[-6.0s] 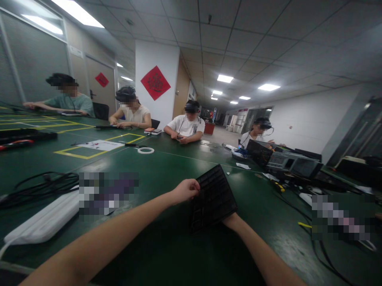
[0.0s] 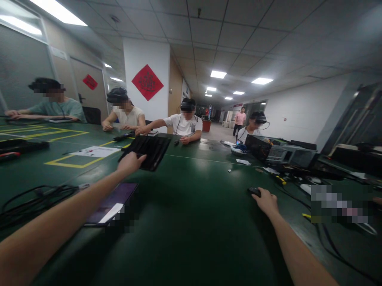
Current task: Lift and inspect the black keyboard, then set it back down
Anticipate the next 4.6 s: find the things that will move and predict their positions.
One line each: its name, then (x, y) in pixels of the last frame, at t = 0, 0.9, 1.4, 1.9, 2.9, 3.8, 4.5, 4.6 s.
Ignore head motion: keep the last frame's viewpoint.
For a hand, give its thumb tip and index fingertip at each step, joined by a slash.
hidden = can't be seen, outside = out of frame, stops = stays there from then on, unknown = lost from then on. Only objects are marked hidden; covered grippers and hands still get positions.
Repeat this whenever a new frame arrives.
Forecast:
black keyboard-like grid tray: hidden (215, 192) (219, 196) (221, 197) (224, 198) stops
right hand: (254, 193)/(257, 188) (220, 204)/(216, 192) unknown

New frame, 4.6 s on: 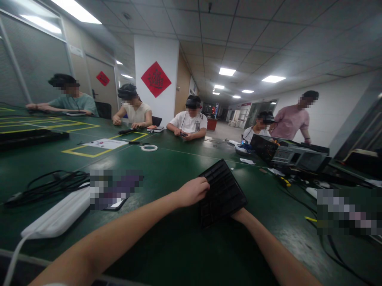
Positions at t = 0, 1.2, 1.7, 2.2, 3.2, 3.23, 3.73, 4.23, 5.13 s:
black keyboard-like grid tray: (221, 193) (221, 193) (148, 149) (140, 152) (121, 160) (121, 160) (121, 160) (122, 160) (169, 140)
black computer mouse: hidden hidden (213, 198) (213, 198) (261, 193) (261, 192) (258, 192) (259, 193) (245, 180)
left hand: (205, 193)/(210, 192) (207, 194)/(203, 187) (154, 151)/(143, 156) unknown

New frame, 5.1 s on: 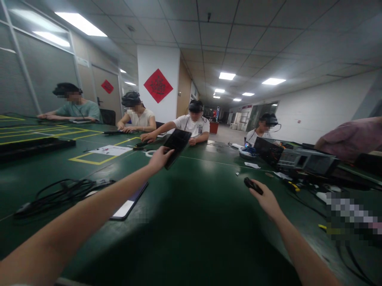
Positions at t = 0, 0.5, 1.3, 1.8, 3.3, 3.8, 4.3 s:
black keyboard-like grid tray: (175, 147) (225, 183) (227, 187) (231, 191) (232, 196) stops
black computer mouse: (252, 185) (238, 194) hidden hidden hidden hidden hidden
left hand: (174, 152)/(170, 153) (223, 187)/(221, 184) (223, 193)/(222, 190) (225, 201)/(222, 193) (218, 191)/(218, 192) stops
right hand: (251, 189)/(251, 181) (233, 195)/(229, 184) unknown

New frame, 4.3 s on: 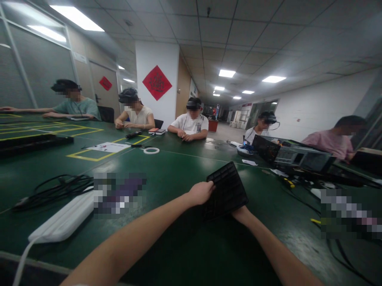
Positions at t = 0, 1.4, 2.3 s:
black keyboard-like grid tray: (226, 191) (224, 191) (145, 155)
left hand: (215, 187)/(212, 191) (213, 190)/(213, 185) (151, 158)/(140, 161)
right hand: (226, 192)/(220, 185) (224, 193)/(219, 189) (220, 204)/(216, 192)

